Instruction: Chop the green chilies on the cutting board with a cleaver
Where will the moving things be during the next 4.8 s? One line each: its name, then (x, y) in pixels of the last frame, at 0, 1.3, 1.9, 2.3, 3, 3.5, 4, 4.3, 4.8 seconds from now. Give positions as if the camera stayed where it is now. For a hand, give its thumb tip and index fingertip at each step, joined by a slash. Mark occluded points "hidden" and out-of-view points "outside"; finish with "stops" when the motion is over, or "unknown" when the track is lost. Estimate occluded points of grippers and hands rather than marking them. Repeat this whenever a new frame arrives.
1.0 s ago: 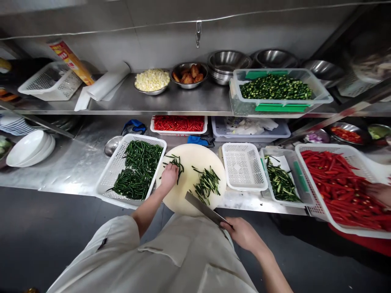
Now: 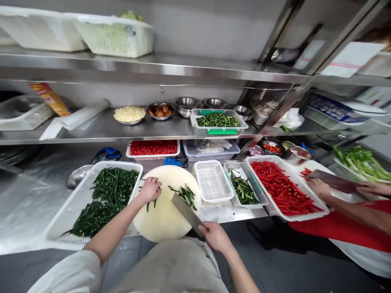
steel cleaver: (189, 215) (188, 219) (184, 221) (185, 214) (180, 215) (184, 230) (184, 223) (188, 227) (181, 226)
right hand: (201, 225)/(203, 235) (199, 241)/(201, 244) (197, 238)/(199, 243) (197, 235)/(199, 239) (191, 230)/(193, 236) (196, 240)/(202, 254) (195, 239)/(197, 247) (196, 240)/(200, 247) (193, 237)/(198, 251)

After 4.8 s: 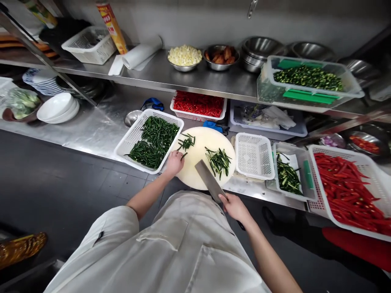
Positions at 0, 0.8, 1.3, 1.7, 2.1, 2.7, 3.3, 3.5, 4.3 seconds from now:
steel cleaver: (211, 182) (212, 164) (214, 178) (208, 173) (213, 180) (206, 180) (217, 173) (215, 178) (213, 185)
left hand: (185, 159)/(185, 157) (198, 169)/(201, 169) (197, 174)/(201, 174) (203, 178)/(206, 179) (204, 178)/(206, 179) (195, 145)/(193, 137) (197, 162)/(200, 162) (205, 176)/(208, 176) (195, 159)/(198, 158)
right hand: (221, 194)/(223, 205) (215, 179)/(214, 187) (223, 193)/(223, 200) (216, 188)/(216, 192) (221, 192)/(221, 199) (217, 192)/(220, 202) (225, 188)/(223, 194) (224, 194)/(223, 200) (223, 198)/(226, 210)

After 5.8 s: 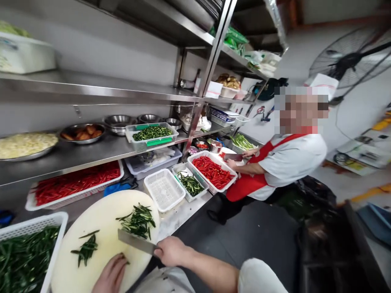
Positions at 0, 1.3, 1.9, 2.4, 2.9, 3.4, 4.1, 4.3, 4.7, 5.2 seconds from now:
steel cleaver: (138, 243) (144, 248) (147, 251) (147, 241) (148, 251) (142, 260) (149, 252) (137, 247) (148, 255) (146, 251)
handful of whole green chilies: (87, 248) (87, 248) (87, 248) (87, 248) (87, 248) (79, 257) (69, 264) stops
right hand: (156, 254)/(160, 258) (158, 254)/(163, 261) (163, 257)/(168, 265) (162, 254)/(167, 261) (160, 259)/(165, 266) (158, 263)/(166, 273) (160, 261)/(165, 268) (151, 255)/(156, 266) (163, 261)/(171, 270) (158, 261)/(162, 267)

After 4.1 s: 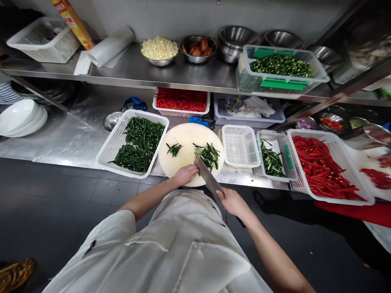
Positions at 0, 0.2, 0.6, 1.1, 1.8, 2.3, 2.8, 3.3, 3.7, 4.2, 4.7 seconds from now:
steel cleaver: (209, 177) (203, 169) (207, 179) (207, 175) (209, 173) (202, 171) (206, 179) (200, 169) (199, 179) (206, 173) (206, 178)
left hand: (197, 173)/(200, 173) (197, 172)/(198, 172) (177, 156)/(180, 154) (196, 174)/(199, 173) (184, 159)/(186, 159) (198, 176)/(200, 175) (182, 161)/(186, 160) (197, 177)/(199, 176) (174, 155)/(175, 152) (181, 161)/(182, 157) (196, 174)/(198, 174)
right hand: (216, 189)/(216, 196) (210, 181)/(211, 189) (217, 191)/(220, 201) (214, 188)/(214, 193) (217, 188)/(218, 197) (211, 184)/(210, 190) (215, 190)/(218, 200) (210, 184)/(210, 189) (211, 190)/(213, 199) (215, 188)/(214, 193) (214, 190)/(215, 195)

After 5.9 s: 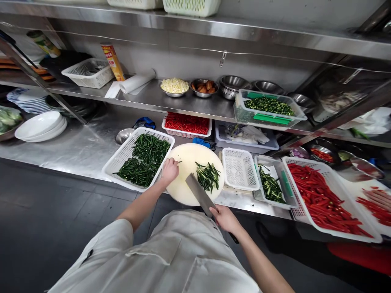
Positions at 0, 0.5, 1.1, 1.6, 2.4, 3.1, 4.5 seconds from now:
steel cleaver: (200, 195) (206, 194) (201, 177) (203, 189) (198, 186) (202, 194) (209, 197)
pile of sliced green chilies: (208, 176) (208, 176) (208, 176) (208, 176) (208, 176) (208, 176) (201, 169)
left hand: (178, 167)/(179, 165) (198, 194)/(201, 194) (187, 182)/(192, 182) (186, 183)/(190, 182) (179, 169)/(180, 166) (193, 194)/(196, 194) (211, 176)/(211, 173)
right hand: (211, 206)/(213, 216) (215, 208)/(214, 214) (206, 193)/(205, 200) (212, 204)/(212, 211) (206, 201)/(207, 209) (209, 206)/(209, 211) (210, 196)/(210, 205)

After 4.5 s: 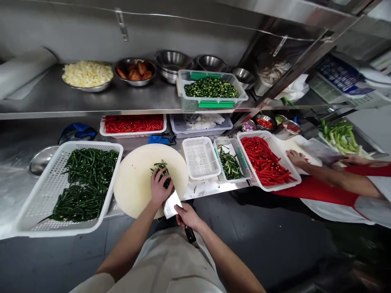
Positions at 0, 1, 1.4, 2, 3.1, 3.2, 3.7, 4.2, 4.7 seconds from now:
steel cleaver: (173, 205) (226, 163) (218, 156) (210, 165) (220, 150) (217, 155) (177, 174) (174, 170) (172, 170)
pile of sliced green chilies: (162, 174) (198, 160) stops
left hand: (171, 180)/(171, 177) (204, 181)/(204, 181) (199, 191)/(198, 188) (171, 180)/(162, 174) (196, 167)/(197, 163) (182, 170)/(183, 166) (98, 177)/(89, 175) (120, 167)/(118, 158) (116, 174)/(114, 163)
right hand: (173, 205)/(177, 212) (232, 175)/(234, 183) (226, 167)/(227, 175) (219, 174)/(223, 183) (222, 164)/(225, 172) (219, 169)/(222, 178) (183, 185)/(186, 191) (181, 183)/(182, 183) (180, 183)/(181, 183)

